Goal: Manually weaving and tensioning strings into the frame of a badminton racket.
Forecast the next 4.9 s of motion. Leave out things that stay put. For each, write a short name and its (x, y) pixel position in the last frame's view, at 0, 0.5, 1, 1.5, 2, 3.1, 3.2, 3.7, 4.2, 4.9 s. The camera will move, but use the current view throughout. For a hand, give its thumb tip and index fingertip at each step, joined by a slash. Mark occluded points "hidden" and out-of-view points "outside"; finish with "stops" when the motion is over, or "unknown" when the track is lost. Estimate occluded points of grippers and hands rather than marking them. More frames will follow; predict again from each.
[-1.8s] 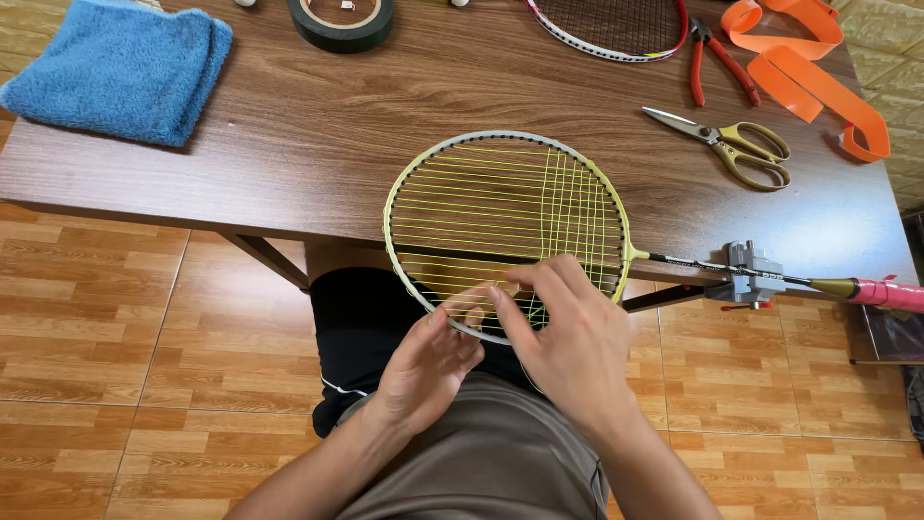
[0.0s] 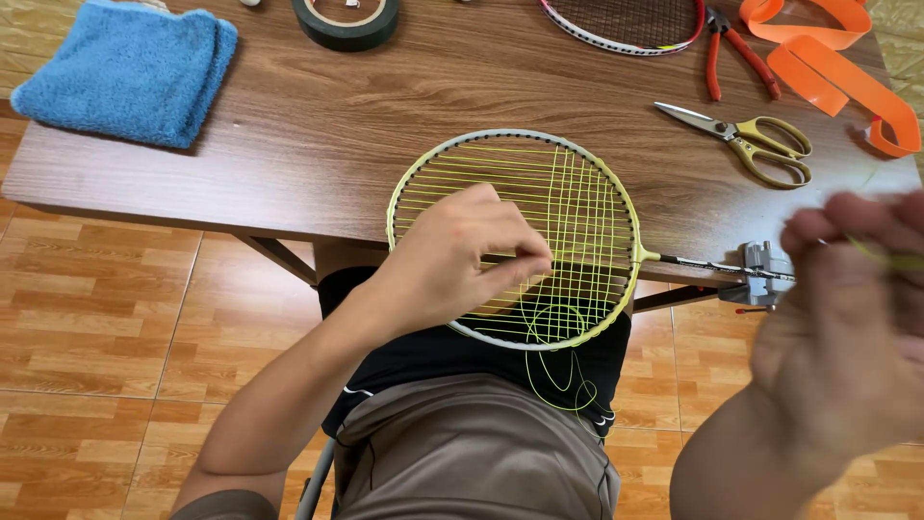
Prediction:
neon yellow racket string: (554, 296) (543, 278) (553, 279) (595, 266) (566, 301) (558, 273) stops
left hand: (542, 272)/(538, 260) (511, 216)/(497, 209) (536, 265)/(548, 196) (595, 340)/(611, 321) (571, 283)/(608, 199) (386, 299)/(385, 285) (412, 313)/(426, 294) (434, 306)/(475, 275) (437, 302)/(475, 279) (420, 301)/(471, 278)

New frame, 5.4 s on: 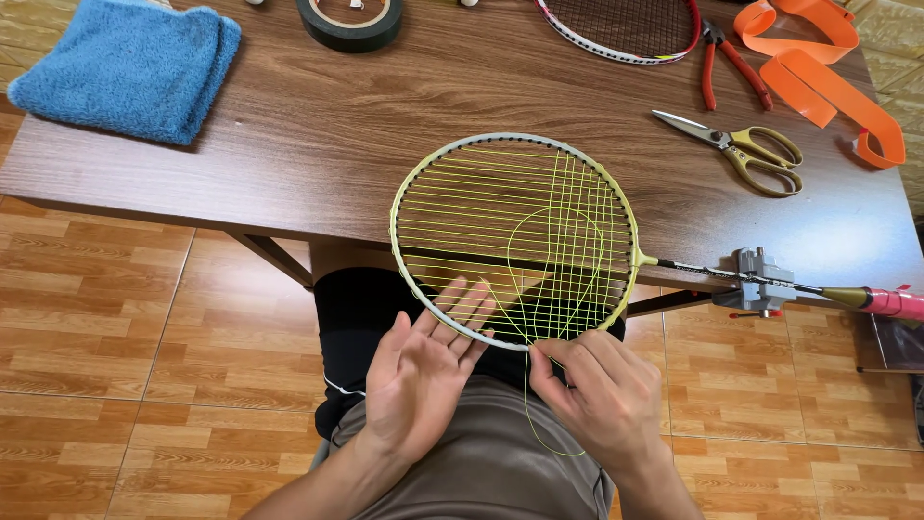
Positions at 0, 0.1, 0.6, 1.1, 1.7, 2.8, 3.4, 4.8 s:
left hand: (400, 311)/(461, 280) (400, 311)/(466, 282) (395, 309)/(456, 278) (410, 313)/(478, 292) (410, 305)/(487, 285) (413, 313)/(480, 286) (472, 295)/(485, 279) (446, 320)/(434, 301)
right hand: (535, 346)/(544, 346) (536, 346)/(544, 346) (535, 350)/(543, 352) (533, 349)/(542, 348) (533, 349)/(541, 348) (529, 353)/(538, 351) (522, 354)/(532, 352) (728, 93)/(707, 117)

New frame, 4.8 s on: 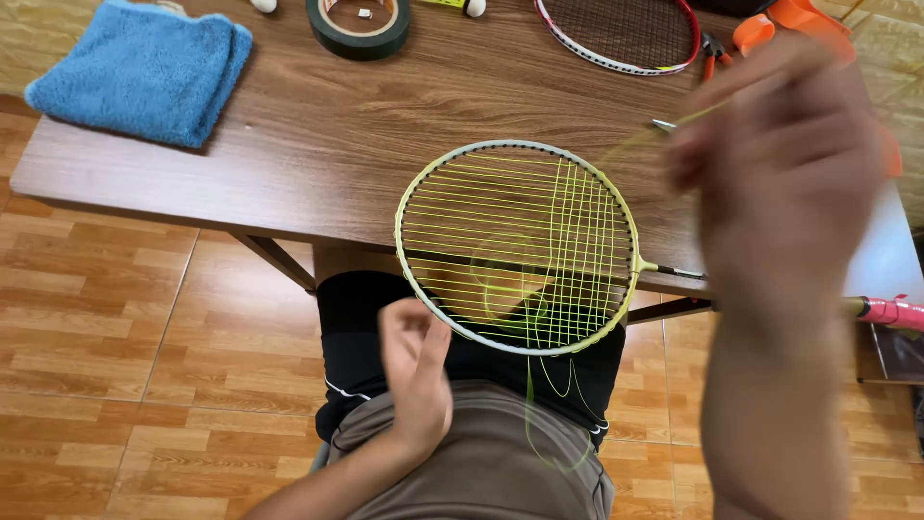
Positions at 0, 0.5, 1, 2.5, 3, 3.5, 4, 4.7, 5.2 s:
neon yellow racket string: (546, 282) (552, 325) (559, 374) (559, 280) (562, 280) (562, 275) (573, 278) (547, 283) (540, 282)
left hand: (446, 322)/(434, 303) (574, 237)/(587, 225) (740, 279)/(756, 225) (498, 252)/(505, 250) (508, 269)/(517, 265) (506, 271)/(522, 272) (570, 196)/(575, 187) (509, 240)/(513, 236) (508, 249)/(528, 247)

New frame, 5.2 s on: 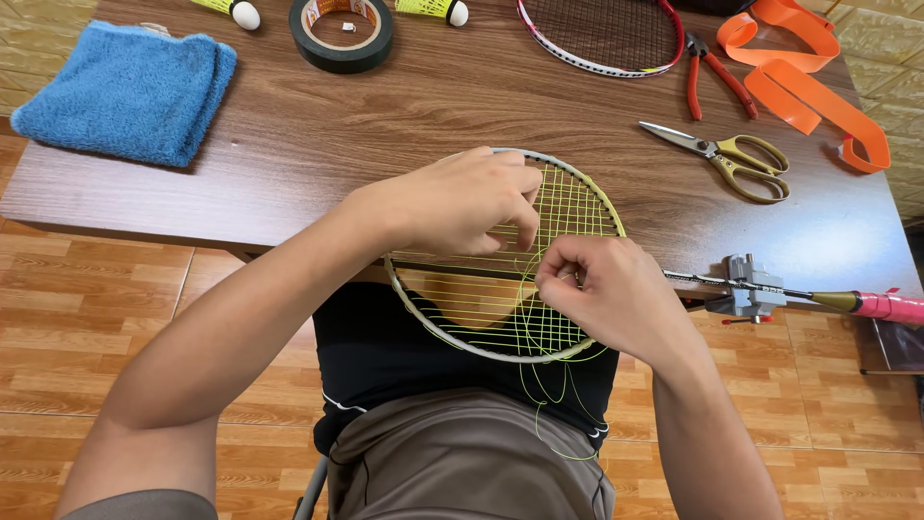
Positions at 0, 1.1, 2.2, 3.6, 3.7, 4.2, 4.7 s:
neon yellow racket string: (530, 286) (549, 284) (542, 283) stops
left hand: (497, 255)/(516, 252) (518, 214)/(519, 206) (514, 237)/(507, 235) (501, 226)/(507, 227) (504, 225)/(509, 226) (501, 221)/(514, 230) (502, 229)/(509, 227)
right hand: (549, 283)/(554, 281) (558, 223)/(555, 221) (540, 237)/(551, 224) (557, 246)/(556, 248) (555, 243)/(555, 246) (554, 236)/(556, 248) (546, 233)/(551, 239)

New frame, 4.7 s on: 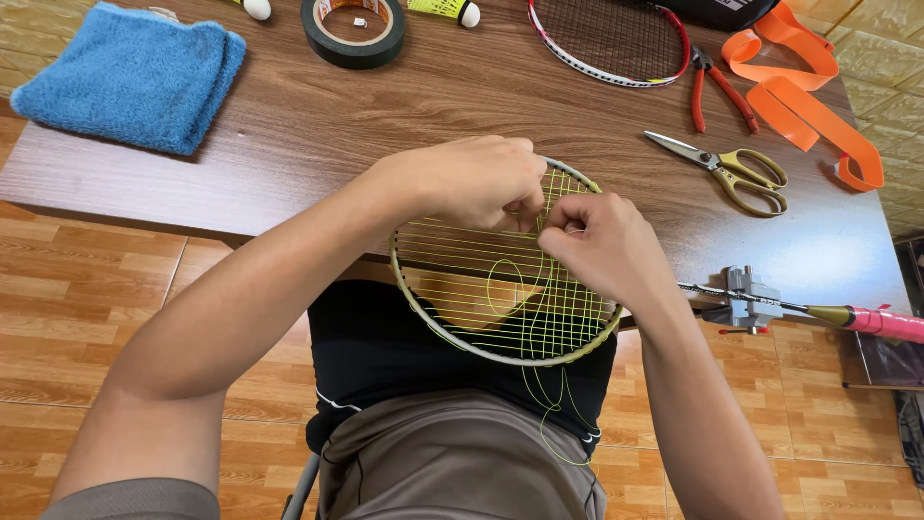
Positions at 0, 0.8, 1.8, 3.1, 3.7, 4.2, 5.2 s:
left hand: (509, 231)/(515, 229) (561, 190)/(570, 175) (525, 211)/(523, 213) (547, 143)/(557, 131) (521, 196)/(518, 196) (519, 197)/(534, 201) (573, 114)/(571, 106)
right hand: (553, 236)/(557, 243) (636, 137)/(627, 133) (567, 222)/(575, 240) (564, 149)/(555, 151) (565, 211)/(567, 214) (556, 215)/(561, 212) (609, 136)/(602, 145)

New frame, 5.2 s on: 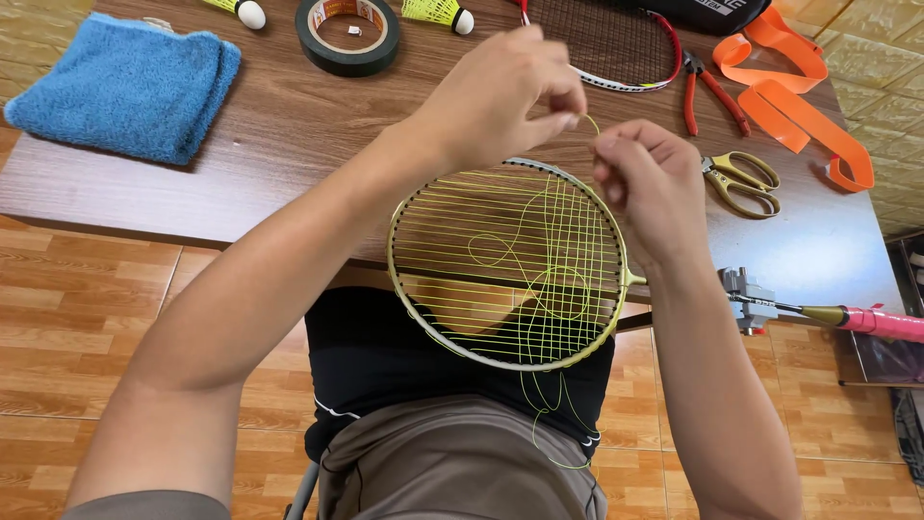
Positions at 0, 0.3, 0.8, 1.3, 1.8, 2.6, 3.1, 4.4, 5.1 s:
left hand: (568, 121)/(565, 114) (530, 184)/(524, 179) (514, 177)/(523, 193) (520, 199)/(536, 189) (544, 157)/(537, 151) (535, 158)/(539, 154) (534, 182)/(544, 161) (533, 179)/(536, 167) (523, 165)/(537, 163)
right hand: (603, 143)/(597, 151) (576, 188)/(577, 194) (565, 204)/(567, 209) (556, 207)/(561, 209) (567, 171)/(570, 161) (568, 181)/(574, 183) (556, 193)/(565, 198) (557, 192)/(570, 207) (556, 186)/(567, 190)

